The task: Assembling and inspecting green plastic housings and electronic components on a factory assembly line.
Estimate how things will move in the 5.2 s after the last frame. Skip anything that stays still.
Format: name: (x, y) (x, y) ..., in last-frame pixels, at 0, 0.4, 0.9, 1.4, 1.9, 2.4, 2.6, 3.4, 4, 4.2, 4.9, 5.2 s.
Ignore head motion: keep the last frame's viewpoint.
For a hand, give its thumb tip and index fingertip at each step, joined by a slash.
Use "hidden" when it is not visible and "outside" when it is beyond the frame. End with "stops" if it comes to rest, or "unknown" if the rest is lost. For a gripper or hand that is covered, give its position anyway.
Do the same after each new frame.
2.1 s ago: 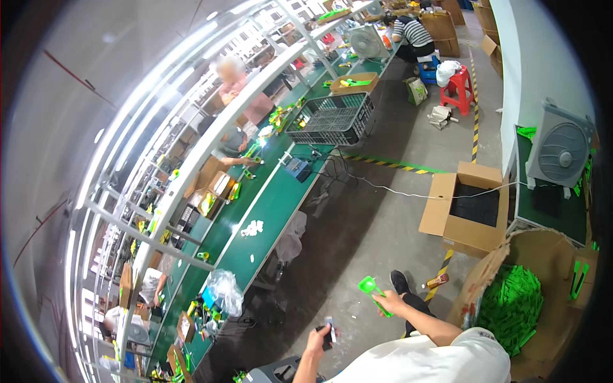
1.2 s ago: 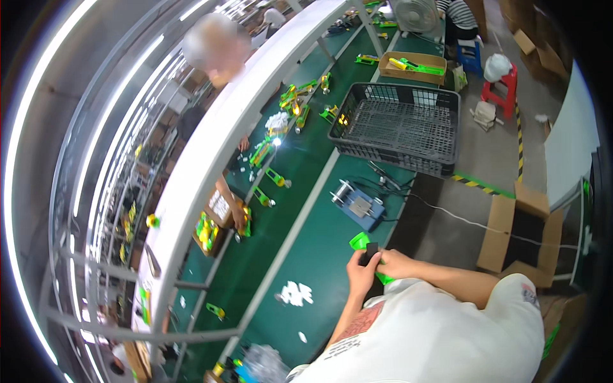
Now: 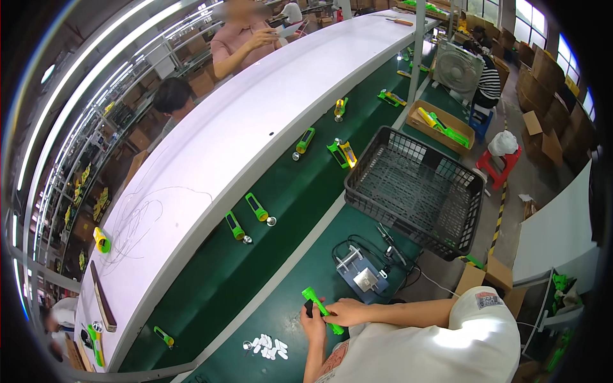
green plastic flashlight housing: (323, 310) (330, 312) (327, 330) (326, 304) (341, 272) (344, 274) (346, 288) (357, 276) (361, 269) (364, 271) (359, 272) (357, 271)
black rectangular solar panel: hidden hidden hidden hidden (344, 298) (348, 273) hidden hidden (343, 273) (346, 271) (342, 263) (343, 265)
small black handheld device: (309, 308) (320, 305) (316, 303) (312, 301) (323, 288) (326, 269) (323, 271) (318, 274) (328, 262) (332, 262) (328, 260) (326, 261)
left hand: (314, 305)/(314, 300) (329, 304)/(331, 302) (318, 314)/(319, 313) (319, 297)/(317, 297) (329, 282)/(329, 284) (336, 260)/(335, 263) (330, 258)/(330, 263) (326, 265)/(327, 267) (337, 253)/(338, 258) (340, 252)/(342, 258) (336, 251)/(339, 256) (333, 251)/(336, 257)
right hand: (323, 319)/(332, 318) (332, 324)/(342, 319) (399, 261)/(390, 259) (332, 313)/(342, 313) (344, 271)/(342, 276) (355, 272)/(351, 275) (353, 283)/(349, 283) (360, 278)/(365, 281) (363, 266)/(366, 265) (364, 267)/(369, 267) (360, 268)/(364, 268) (358, 267)/(361, 268)

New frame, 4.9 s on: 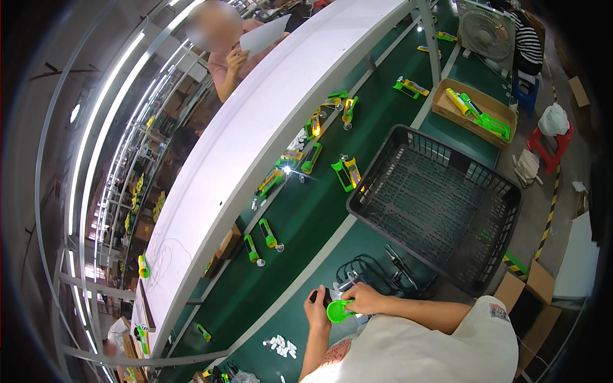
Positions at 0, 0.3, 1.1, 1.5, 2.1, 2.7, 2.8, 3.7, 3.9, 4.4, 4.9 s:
green plastic flashlight housing: (342, 310) (339, 309) (333, 287) (333, 292) (341, 284) (342, 288) (344, 287) (348, 282) stops
black rectangular solar panel: (328, 299) (330, 300) (335, 303) (338, 296) (343, 285) (345, 284) (347, 283) (351, 280) stops
small black handheld device: (313, 296) (312, 296) (321, 309) (316, 303) (324, 296) (328, 293) (330, 293) (337, 293) stops
left hand: (322, 287)/(325, 292) (320, 286)/(324, 291) (331, 303)/(333, 303) (325, 297)/(325, 297) (335, 287)/(335, 290) (337, 285)/(340, 286) (339, 285)/(342, 286) (351, 286)/(346, 288) stops
right hand: (343, 306)/(350, 306) (341, 306)/(346, 306) (332, 287)/(332, 285) (330, 289)/(334, 289) (342, 274)/(339, 278) (347, 274)/(344, 276) (349, 272)/(345, 275) (352, 264)/(355, 275) (347, 271)/(353, 277) (361, 285)/(350, 281) (358, 287)/(351, 283)

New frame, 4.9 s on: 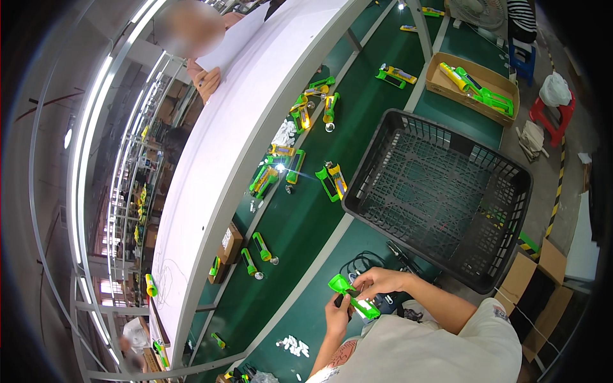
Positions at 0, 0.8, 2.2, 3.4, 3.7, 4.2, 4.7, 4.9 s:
green plastic flashlight housing: (352, 296) (355, 295) (362, 289) (364, 284) stops
black rectangular solar panel: (353, 292) hidden (364, 284) (369, 279) stops
left hand: (348, 294)/(352, 294) (351, 292)/(342, 286) (355, 286)/(358, 282) (358, 280)/(362, 278) stops
right hand: (359, 300)/(352, 294) (353, 296)/(358, 290) (248, 202)/(227, 179) (245, 198)/(222, 180) (240, 149)/(231, 145) (249, 136)/(239, 144) stops

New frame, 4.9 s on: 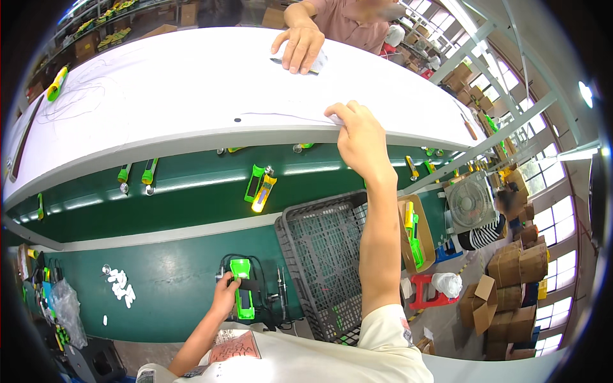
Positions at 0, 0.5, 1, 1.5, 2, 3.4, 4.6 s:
green plastic flashlight housing: (243, 287) (240, 289) (236, 296) (231, 298) (230, 295) (235, 300) (235, 294)
black rectangular solar panel: (249, 284) (246, 286) (242, 293) stops
left hand: (239, 280)/(241, 279) (236, 282)/(240, 281) (231, 289)/(234, 286) (225, 288)/(228, 287) (225, 287)/(228, 286) (233, 296)/(232, 290) (231, 291)/(227, 291)
right hand: (346, 124)/(332, 114) (347, 124)/(330, 110) (345, 120)/(329, 109) (346, 119)/(330, 109) (348, 113)/(340, 95) (250, 288)/(243, 287) (247, 289)/(246, 287)

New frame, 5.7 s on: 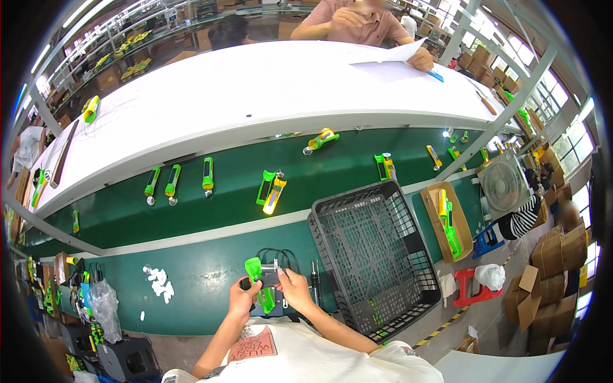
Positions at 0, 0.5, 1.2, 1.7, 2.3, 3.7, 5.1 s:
green plastic flashlight housing: (261, 284) (261, 279) (259, 278) (257, 278) (258, 279) (210, 313) outside
black rectangular solar panel: (270, 279) (273, 276) (272, 277) (271, 276) (272, 277) (223, 323) outside
small black handheld device: (245, 283) (247, 280) (246, 279) (244, 279) (245, 280) (204, 312) outside
left hand: (261, 283)/(256, 284) (264, 279)/(259, 280) (263, 277)/(257, 278) (260, 276)/(255, 280) (260, 276)/(255, 281) (214, 317)/(210, 313) outside
right hand: (278, 271)/(278, 280) (284, 268)/(286, 271) (280, 273)/(284, 275) (284, 273)/(284, 270) (285, 276)/(286, 271) (231, 332)/(235, 323) outside

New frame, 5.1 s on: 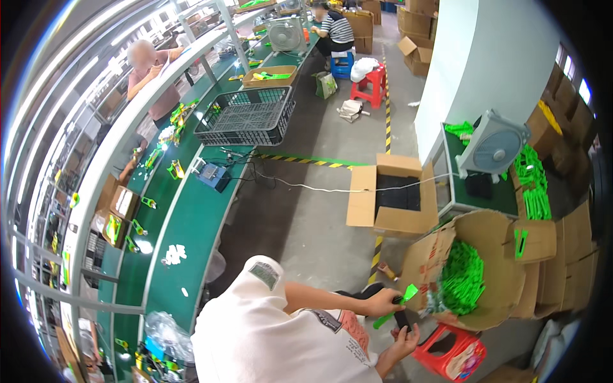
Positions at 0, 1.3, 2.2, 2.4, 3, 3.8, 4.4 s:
green plastic flashlight housing: (397, 305) (476, 372) hidden hidden outside outside (509, 371)
black rectangular solar panel: (402, 321) (462, 382) hidden hidden hidden outside (512, 378)
small black handheld device: (397, 300) (471, 367) hidden hidden hidden hidden (508, 357)
left hand: (403, 308)/(397, 303) (477, 371)/(472, 373) (394, 274)/(383, 282) (393, 273)/(383, 279) (393, 268)/(386, 276) (473, 359)/(464, 365) (507, 364)/(506, 363)
right hand: (407, 328)/(414, 323) (470, 382)/(468, 381) outside outside outside outside (515, 377)/(514, 376)

